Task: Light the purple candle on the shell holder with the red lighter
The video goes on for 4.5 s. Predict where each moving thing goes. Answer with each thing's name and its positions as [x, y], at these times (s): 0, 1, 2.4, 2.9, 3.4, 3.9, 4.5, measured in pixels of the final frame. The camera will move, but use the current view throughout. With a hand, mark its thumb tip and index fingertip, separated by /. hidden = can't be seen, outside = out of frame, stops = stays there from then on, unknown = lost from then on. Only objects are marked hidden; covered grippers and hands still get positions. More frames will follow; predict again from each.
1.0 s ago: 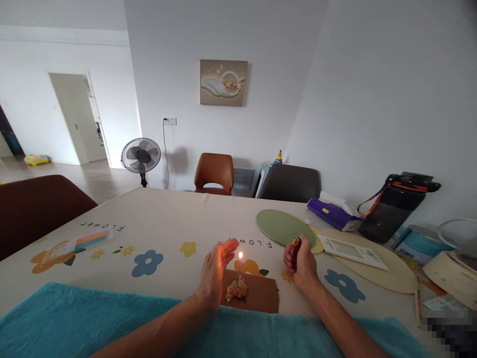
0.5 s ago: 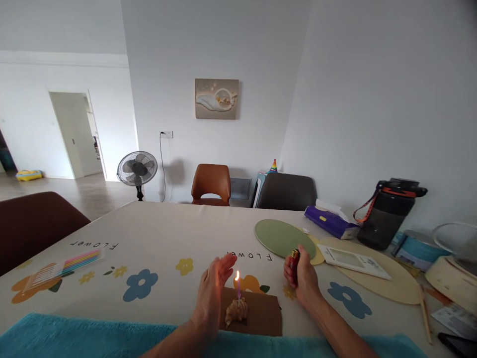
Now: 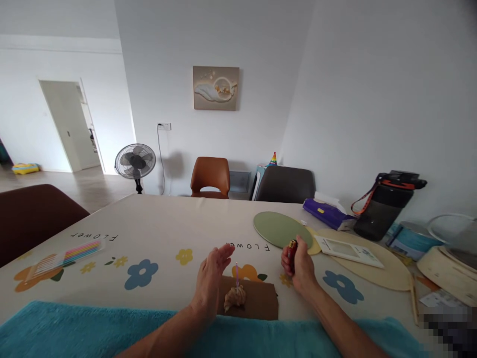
red lighter: [292, 254] [252, 263] [246, 270] [291, 254] stops
right hand: [296, 236]/[290, 254] [248, 243]/[256, 273] [245, 253]/[257, 275] [299, 237]/[288, 250] stops

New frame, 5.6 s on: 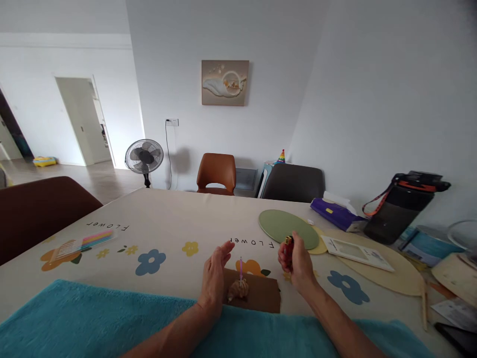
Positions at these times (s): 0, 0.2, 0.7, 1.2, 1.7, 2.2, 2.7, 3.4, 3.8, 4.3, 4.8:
red lighter: [288, 250] [275, 254] [269, 259] stops
right hand: [291, 233]/[284, 252] [274, 234]/[270, 256] [270, 237]/[263, 262] [274, 237]/[266, 262] [271, 239]/[264, 263] stops

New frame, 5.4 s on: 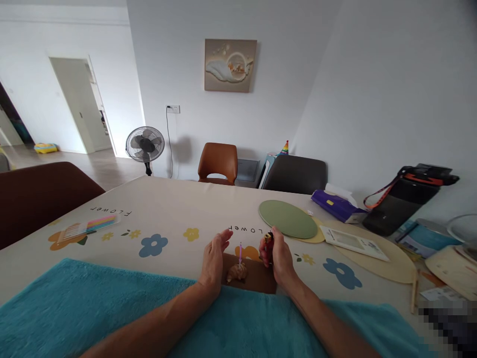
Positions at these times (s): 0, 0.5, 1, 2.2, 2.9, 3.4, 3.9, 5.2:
right hand: [273, 227]/[263, 248] [278, 226]/[269, 246] [279, 227]/[270, 245] [283, 227]/[272, 243] [283, 227]/[273, 242] [281, 226]/[272, 241] [278, 224]/[271, 239] [262, 221]/[260, 250]

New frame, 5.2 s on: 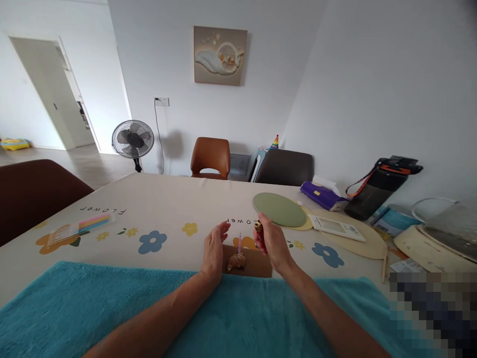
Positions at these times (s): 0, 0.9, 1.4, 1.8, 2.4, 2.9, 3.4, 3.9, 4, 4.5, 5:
red lighter: [260, 234] [252, 235] [250, 236] [249, 236] [251, 234] [287, 225] [293, 223] stops
right hand: [259, 212]/[258, 239] [252, 220]/[258, 242] [251, 221]/[257, 243] [249, 222]/[257, 243] [251, 221]/[259, 242] [293, 212]/[282, 226] [282, 222]/[287, 226] stops

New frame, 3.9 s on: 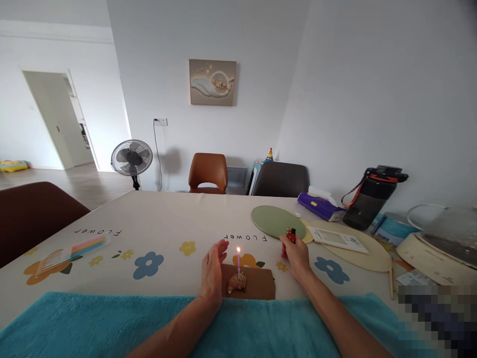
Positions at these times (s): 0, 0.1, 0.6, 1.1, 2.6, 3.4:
red lighter: [291, 237] [291, 236] [291, 236] [290, 236] [292, 233] [269, 240]
right hand: [281, 236]/[286, 241] [281, 236]/[286, 241] [280, 236]/[286, 242] [280, 236]/[285, 242] [280, 232]/[285, 239] [271, 223]/[262, 242]

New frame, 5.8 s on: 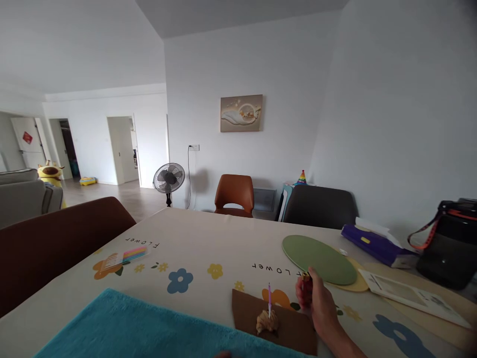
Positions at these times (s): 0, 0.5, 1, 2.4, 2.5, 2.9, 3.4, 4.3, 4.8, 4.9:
red lighter: [307, 287] [306, 289] [287, 287] [281, 287] [281, 287] [279, 289] [278, 290] [278, 290] [282, 289] [283, 289]
right hand: [306, 267]/[302, 288] [308, 269]/[302, 287] [284, 263]/[284, 289] [280, 270]/[291, 297] [281, 269]/[292, 297] [278, 272]/[290, 299] [279, 273]/[292, 297] [278, 273]/[289, 299] [278, 269]/[290, 297] [279, 267]/[289, 297]

